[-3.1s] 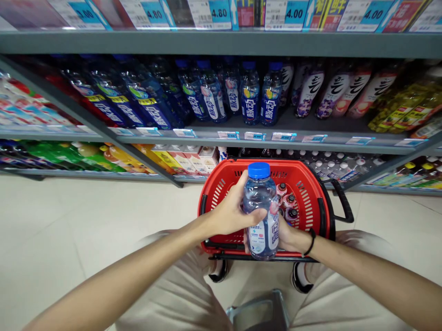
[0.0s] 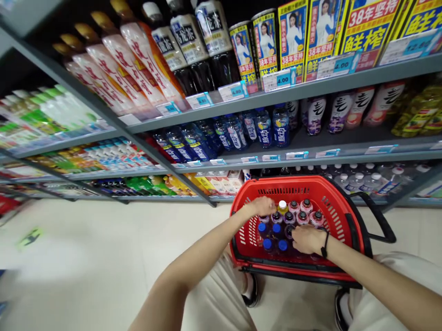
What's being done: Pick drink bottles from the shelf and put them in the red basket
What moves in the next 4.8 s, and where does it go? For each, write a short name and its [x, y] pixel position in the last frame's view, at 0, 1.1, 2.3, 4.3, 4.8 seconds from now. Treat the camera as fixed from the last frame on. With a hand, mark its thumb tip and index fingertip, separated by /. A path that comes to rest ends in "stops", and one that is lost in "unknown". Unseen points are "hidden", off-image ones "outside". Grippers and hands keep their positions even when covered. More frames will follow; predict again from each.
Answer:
large blue drink bottle with yellow band: [198, 143] hidden [275, 212] [279, 215] [278, 224]
right hand: [296, 241]/[298, 240] [293, 236]/[293, 236] [284, 203]/[270, 211] unknown

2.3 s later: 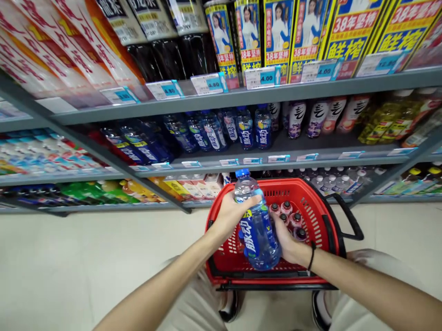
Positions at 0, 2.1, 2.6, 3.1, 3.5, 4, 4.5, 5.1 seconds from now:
large blue drink bottle with yellow band: [256, 223] [261, 228] [260, 237] [265, 237] [263, 247] stops
left hand: [262, 198]/[255, 195] [265, 215]/[261, 198] [264, 213]/[262, 204] [264, 221]/[262, 200] [264, 244]/[264, 210] stops

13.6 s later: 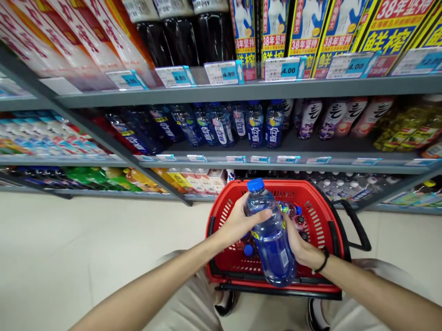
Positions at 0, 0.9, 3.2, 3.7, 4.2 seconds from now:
large blue drink bottle with yellow band: [271, 235] [276, 241] [276, 243] [276, 244] [276, 236]
left hand: [273, 212]/[268, 198] [285, 236]/[266, 194] [282, 243]/[272, 197] [282, 244]/[271, 196] [283, 243]/[279, 205]

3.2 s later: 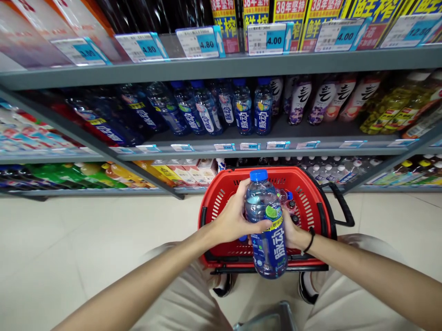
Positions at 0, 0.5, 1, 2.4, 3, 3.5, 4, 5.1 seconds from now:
left hand: [272, 224]/[261, 182] [271, 225]/[260, 181] [272, 224]/[269, 189] [276, 222]/[263, 202] stops

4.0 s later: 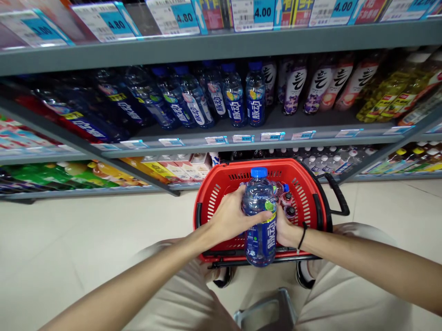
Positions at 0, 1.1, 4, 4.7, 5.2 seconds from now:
large blue drink bottle with yellow band: [260, 218] [259, 217] [260, 212] [253, 200] [268, 218]
left hand: [270, 214]/[258, 194] [269, 212]/[258, 194] [269, 212]/[259, 182] [263, 207]/[254, 180] [255, 231]/[270, 206]
right hand: [268, 199]/[254, 201] [269, 201]/[254, 200] [270, 195]/[252, 199] [280, 176]/[270, 183] [282, 198]/[291, 190]

